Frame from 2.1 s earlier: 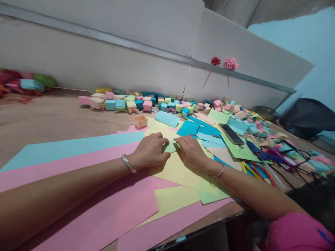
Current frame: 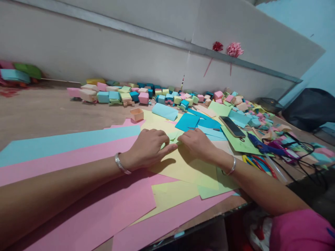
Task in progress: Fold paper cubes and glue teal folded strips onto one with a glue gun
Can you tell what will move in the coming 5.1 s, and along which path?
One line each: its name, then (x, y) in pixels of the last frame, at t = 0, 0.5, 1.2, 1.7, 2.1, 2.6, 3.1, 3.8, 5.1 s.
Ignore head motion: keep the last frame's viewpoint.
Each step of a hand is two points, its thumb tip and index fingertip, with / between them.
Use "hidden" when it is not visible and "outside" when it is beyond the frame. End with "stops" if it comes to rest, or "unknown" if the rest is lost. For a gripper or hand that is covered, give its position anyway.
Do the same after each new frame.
light green folded paper: (174, 138) (175, 140) (174, 138) (174, 140) (171, 141) (172, 134) (175, 146) (171, 144) (178, 143)
left hand: (175, 146)/(166, 149) (169, 141)/(166, 147) (170, 145)/(169, 141) (161, 149)/(169, 140) (160, 155)/(168, 141) (167, 134)/(171, 126) (162, 140)/(166, 145) (171, 137)/(170, 143) (168, 151)/(171, 153)
right hand: (186, 141)/(183, 144) (183, 139)/(179, 134) (177, 149)/(176, 148) (191, 148)/(190, 153) (188, 140)/(185, 142) (180, 142)/(181, 146) (190, 131)/(178, 129) (178, 145)/(174, 143) (189, 158)/(193, 163)

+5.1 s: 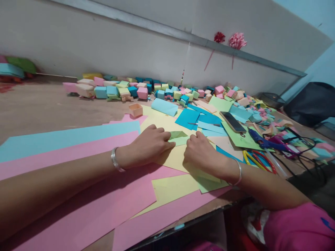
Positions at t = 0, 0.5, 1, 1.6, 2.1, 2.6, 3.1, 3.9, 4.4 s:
light green folded paper: (177, 139) (171, 140) (176, 138) (173, 147) (162, 107) (161, 112) (158, 124) (161, 129) (162, 132)
left hand: (168, 147)/(171, 148) (151, 168)/(147, 179) (166, 144)/(165, 142) (167, 148)/(166, 148) (157, 113)/(150, 105) (164, 116)/(160, 120) (159, 128)/(159, 120) (162, 126)/(156, 119) (163, 128)/(161, 126)
right hand: (189, 153)/(193, 158) (196, 150)/(197, 157) (188, 138)/(190, 141) (179, 151)/(181, 146) (170, 116)/(171, 120) (163, 123)/(163, 127) (167, 120)/(167, 115) (172, 125)/(172, 124) (168, 124)/(166, 126)

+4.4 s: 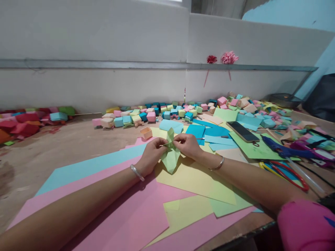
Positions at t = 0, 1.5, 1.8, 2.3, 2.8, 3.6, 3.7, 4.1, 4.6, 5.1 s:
light green folded paper: (171, 151) (175, 154) (174, 150) (175, 155) (175, 158) (173, 158) (173, 157) (172, 159) (171, 161) (171, 163)
left hand: (171, 148)/(169, 145) (172, 142)/(174, 143) (170, 139)/(173, 143) (174, 145)/(177, 145) (174, 148)/(171, 151) (173, 148)/(175, 148) (173, 148)/(176, 147) (173, 150)/(177, 149) (171, 148)/(173, 136) (169, 151)/(171, 133)
right hand: (176, 143)/(174, 145) (174, 140)/(175, 142) (176, 139)/(176, 138) (174, 140)/(176, 142) (174, 143)/(173, 143) (180, 144)/(171, 143) (179, 141)/(172, 141) (170, 144)/(171, 147) (173, 143)/(174, 147) (174, 147)/(175, 153)

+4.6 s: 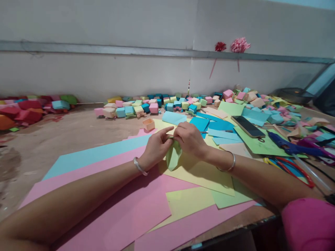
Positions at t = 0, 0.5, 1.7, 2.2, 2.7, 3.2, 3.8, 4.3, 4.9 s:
light green folded paper: (173, 153) (173, 155) (171, 142) (174, 142) (175, 145) (175, 146) (173, 145) (173, 141) (174, 145)
left hand: (174, 140)/(175, 128) (172, 142)/(174, 125) (169, 135)/(166, 134) (168, 141)/(175, 130) (167, 141)/(175, 130) (168, 143)/(171, 125) (170, 139)/(175, 137) (170, 136)/(171, 136) (171, 138)/(174, 140)
right hand: (176, 135)/(176, 139) (177, 138)/(177, 145) (179, 134)/(178, 137) (181, 130)/(178, 131) (181, 131)/(176, 132) (177, 133)/(170, 131) (176, 131)/(177, 133) (183, 135)/(180, 136) (181, 136)/(179, 136)

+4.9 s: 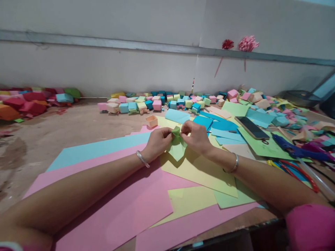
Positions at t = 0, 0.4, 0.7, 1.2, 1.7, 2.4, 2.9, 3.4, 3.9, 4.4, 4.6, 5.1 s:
right hand: (184, 134)/(182, 134) (181, 135)/(180, 135) (177, 134)/(180, 138) (182, 136)/(181, 138) (184, 136)/(182, 138) (183, 133)/(180, 135) (182, 135)/(183, 138) (181, 136)/(181, 138) (181, 136)/(178, 138) (181, 135)/(183, 133) (180, 137)/(182, 134) (184, 133)/(179, 132)

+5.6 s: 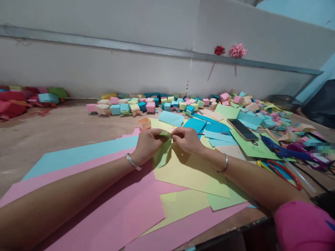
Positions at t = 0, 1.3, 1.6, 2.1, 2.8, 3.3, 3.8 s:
light green folded paper: (163, 148) (170, 155) (170, 157) (172, 157) (165, 159) (166, 161) (167, 140)
left hand: (168, 139)/(170, 136) (161, 146)/(168, 145) (161, 145)/(168, 146) (168, 145)/(170, 142) (162, 146)/(169, 139) (175, 144)/(177, 132) (168, 125)/(179, 138)
right hand: (173, 137)/(170, 139) (178, 142)/(171, 146) (172, 144)/(171, 142) (176, 141)/(168, 132) (177, 142)/(174, 146) (177, 143)/(174, 146) (176, 132)/(178, 138)

